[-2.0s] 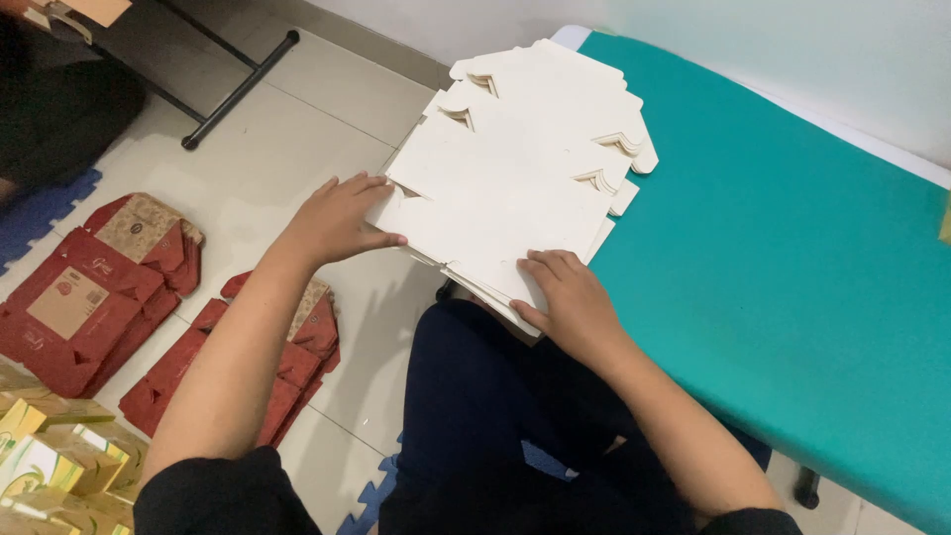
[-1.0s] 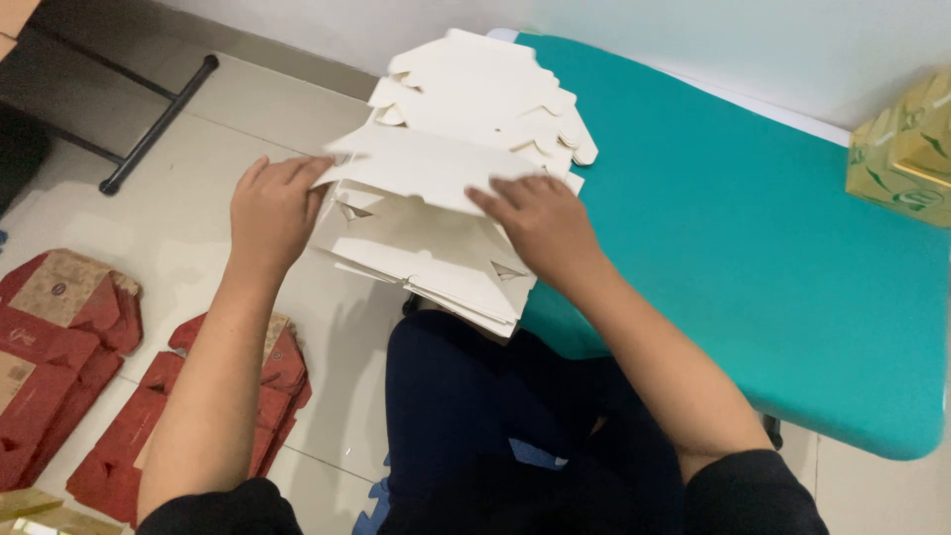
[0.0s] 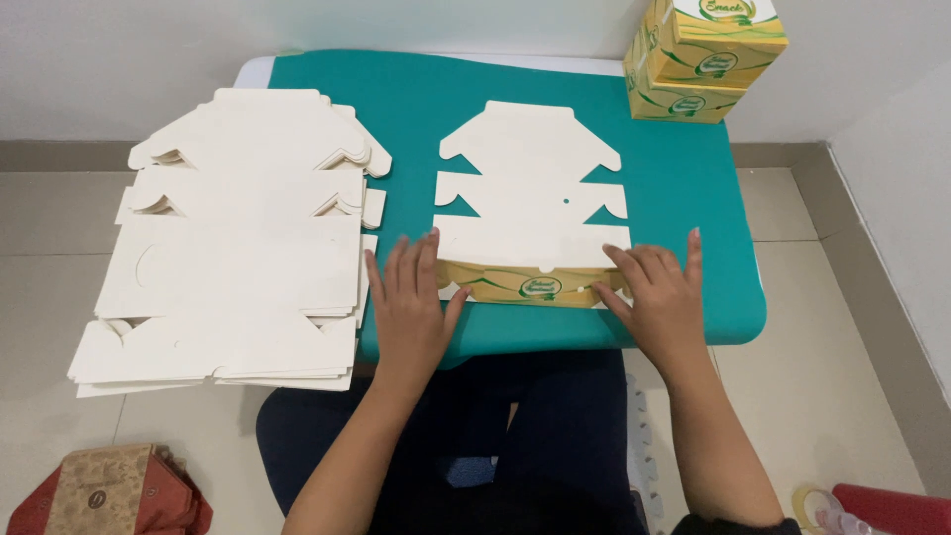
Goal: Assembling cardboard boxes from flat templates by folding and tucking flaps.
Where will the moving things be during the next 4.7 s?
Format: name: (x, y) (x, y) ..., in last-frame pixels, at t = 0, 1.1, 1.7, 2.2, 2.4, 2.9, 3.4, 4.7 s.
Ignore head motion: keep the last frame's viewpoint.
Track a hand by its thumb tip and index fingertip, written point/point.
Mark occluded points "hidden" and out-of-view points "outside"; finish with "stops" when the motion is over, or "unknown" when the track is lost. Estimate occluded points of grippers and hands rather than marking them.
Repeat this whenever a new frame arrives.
left hand: (471, 284)/(438, 232) (562, 374)/(525, 283) (547, 356)/(507, 277) (535, 332)/(511, 277) (514, 298)/(507, 259) (528, 327)/(544, 309) (559, 334)/(522, 266) (561, 361)/(524, 266)
right hand: (598, 282)/(609, 247) (532, 304)/(523, 271) (560, 307)/(551, 284) (542, 299)/(537, 274) (564, 285)/(554, 265) (593, 256)/(586, 241) (568, 208)/(564, 183) (577, 296)/(564, 274)

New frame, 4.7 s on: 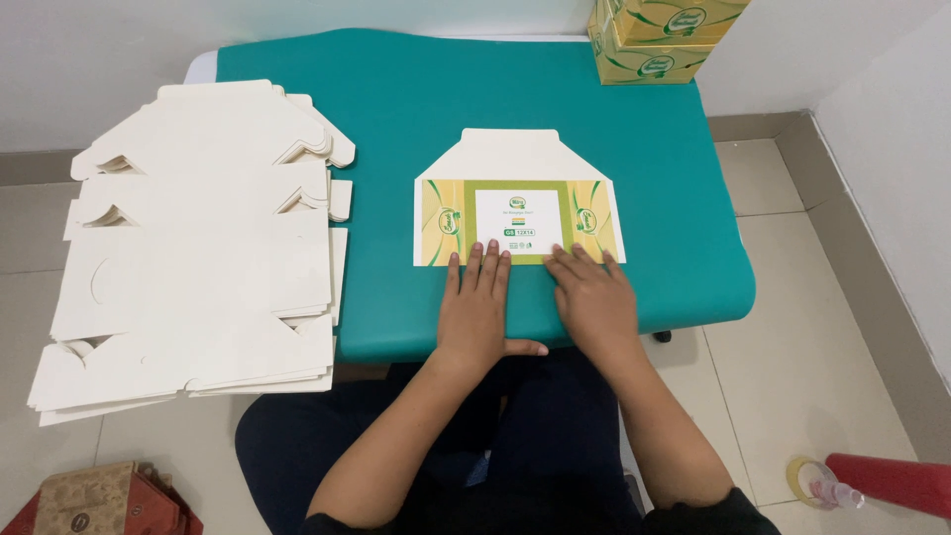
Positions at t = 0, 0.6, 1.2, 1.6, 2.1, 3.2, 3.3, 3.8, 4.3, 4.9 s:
white cardboard box template with yellow-green print: (517, 208) (520, 207) (528, 217) (525, 188) (527, 194) (525, 192) (525, 192) (615, 133) (568, 225) (555, 225)
left hand: (550, 352)/(506, 256) (463, 266)/(408, 227) (462, 240)/(448, 207) (478, 237)/(446, 171) (515, 294)/(495, 260) (498, 300)/(467, 260) (498, 304)/(466, 262) (482, 302)/(464, 260) (445, 297)/(474, 267) (422, 270)/(404, 275)
right hand: (563, 284)/(548, 261) (564, 271)/(608, 218) (590, 255)/(625, 216) (526, 281)/(529, 244) (514, 279)/(509, 260) (614, 224)/(628, 212) (613, 196)/(636, 190) (714, 162)/(721, 142) (539, 314)/(508, 291) (456, 314)/(448, 283)

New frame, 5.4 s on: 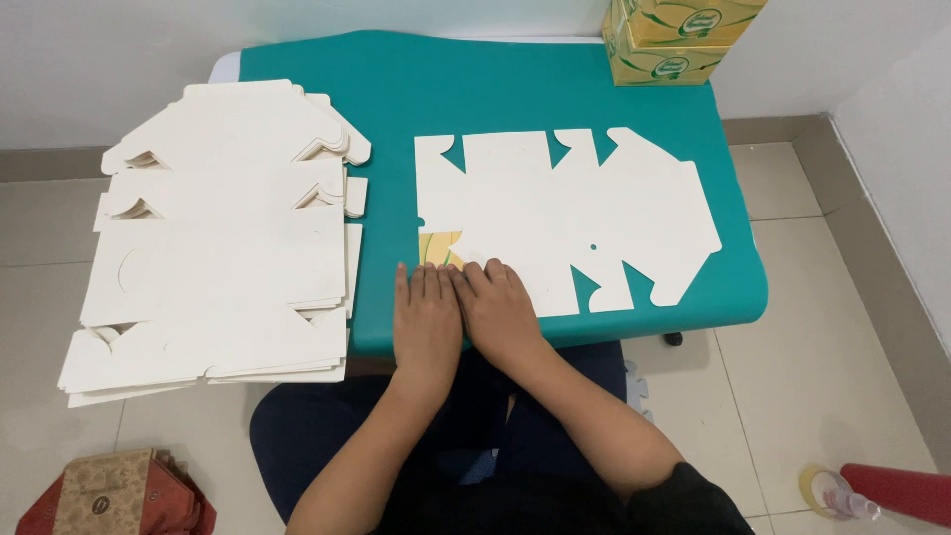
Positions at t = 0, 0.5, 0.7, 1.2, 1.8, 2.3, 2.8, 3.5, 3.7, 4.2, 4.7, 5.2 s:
white cardboard box template with yellow-green print: (565, 218) (564, 217) (565, 219) (565, 219) (562, 206) (563, 208) (563, 208) (553, 207) (541, 212) (534, 208) stops
left hand: (449, 294)/(444, 271) (449, 296)/(451, 266) (452, 298)/(456, 263) (457, 294)/(465, 266) (463, 297)/(474, 263) (465, 295)/(472, 266) (465, 296)/(471, 264) (467, 302)/(458, 266) (450, 294)/(438, 267) (560, 311)/(529, 265) (576, 329)/(554, 262) (568, 335)/(543, 261)
right hand: (458, 291)/(450, 269) (462, 292)/(456, 265) (465, 301)/(465, 272) (485, 316)/(479, 294) (521, 245)/(542, 229) (526, 274)/(526, 268) (503, 278)/(500, 268) (583, 321)/(579, 277) (586, 323)/(580, 289) (573, 257)/(601, 225) (565, 274)/(562, 259) (573, 278)/(573, 263)

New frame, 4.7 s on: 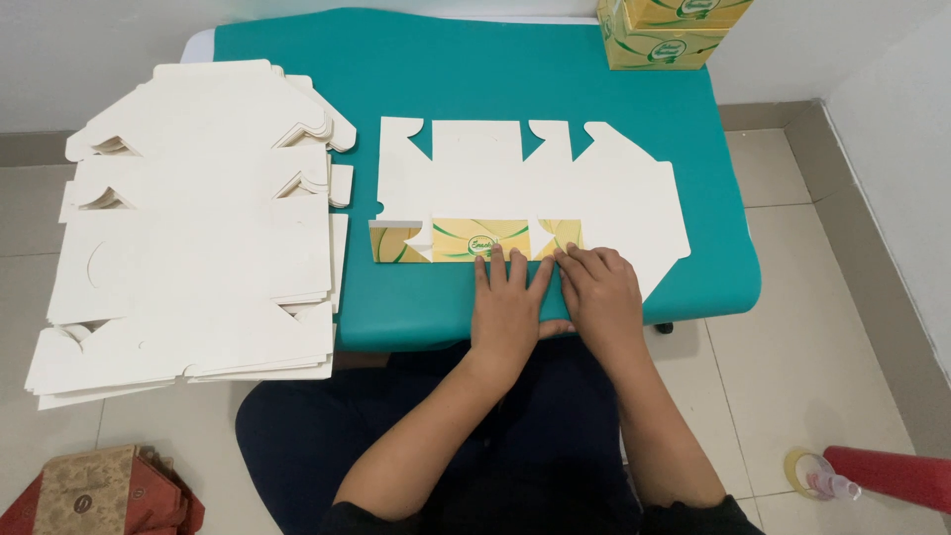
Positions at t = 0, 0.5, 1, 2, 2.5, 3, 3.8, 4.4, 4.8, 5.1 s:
left hand: (571, 327)/(548, 257) (562, 332)/(537, 256) (565, 338)/(551, 250) (570, 338)/(555, 248) (570, 334)/(553, 246) (594, 345)/(560, 255) (604, 338)/(605, 247) stops
right hand: (560, 270)/(557, 255) (569, 275)/(568, 259) (560, 282)/(562, 258) (624, 219)/(626, 204) (625, 227)/(634, 200) (596, 267)/(595, 246) (640, 260)/(642, 253) (649, 234)/(661, 218) (659, 189)/(663, 167) (678, 232)/(676, 215)

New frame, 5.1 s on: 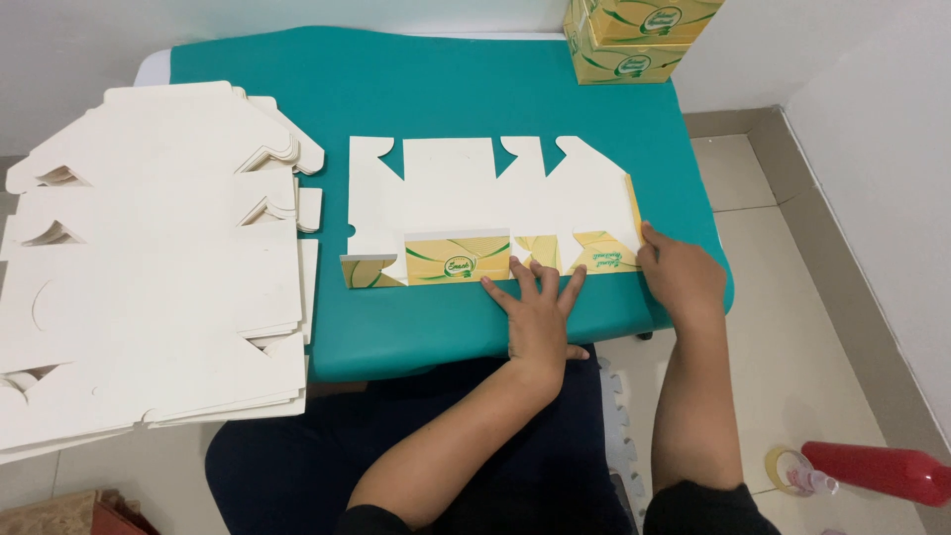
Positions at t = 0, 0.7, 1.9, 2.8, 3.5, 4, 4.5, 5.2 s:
white cardboard box template with yellow-green print: (496, 210) (511, 206) (533, 252) (533, 255) (536, 249) stops
left hand: (584, 358)/(579, 265) (591, 343)/(586, 295) (423, 316)/(390, 279) (397, 285)/(387, 250) (386, 284)/(374, 254) (429, 299)/(404, 268) (437, 297)/(418, 267) (468, 307)/(425, 267)
right hand: (652, 249)/(650, 232) (672, 323)/(655, 310) (499, 243)/(537, 221) (447, 329)/(441, 294) (444, 256)/(456, 206) (459, 310)/(442, 287) (443, 310)/(434, 282) (508, 335)/(501, 303)

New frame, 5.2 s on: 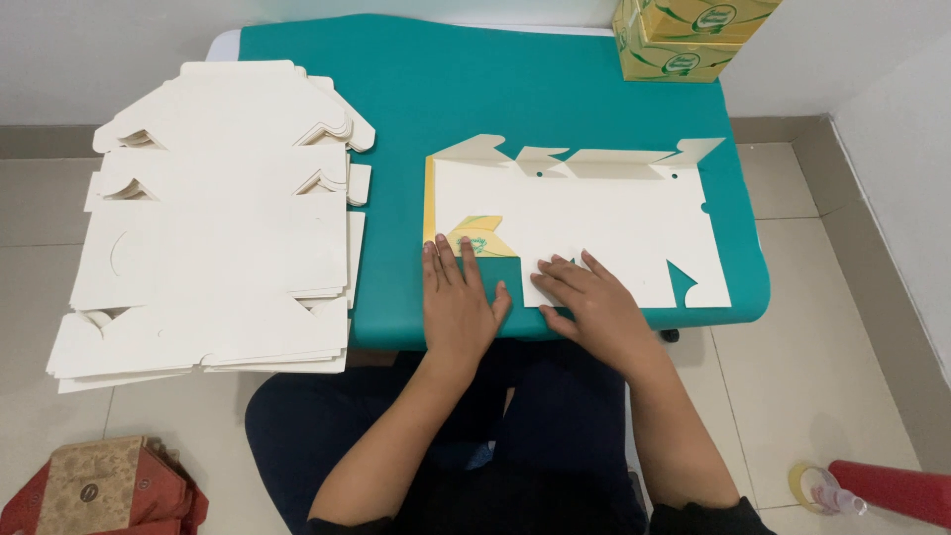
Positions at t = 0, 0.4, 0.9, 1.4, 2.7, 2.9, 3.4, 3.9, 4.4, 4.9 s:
left hand: (502, 281)/(464, 240) (502, 281)/(489, 241) (497, 277)/(482, 244) (513, 293)/(498, 253) (515, 295)/(509, 251) (516, 295)/(510, 252) (550, 304)/(561, 253) (554, 299)/(558, 255) (564, 301)/(569, 249) (566, 299)/(562, 258)
right hand: (541, 307)/(535, 277) (564, 235)/(591, 200) (565, 279)/(563, 236) (542, 246)/(538, 242) (528, 287)/(525, 258) (548, 288)/(547, 266) (551, 300)/(552, 268) (589, 304)/(594, 267) (613, 247)/(646, 217) (573, 279)/(570, 255)

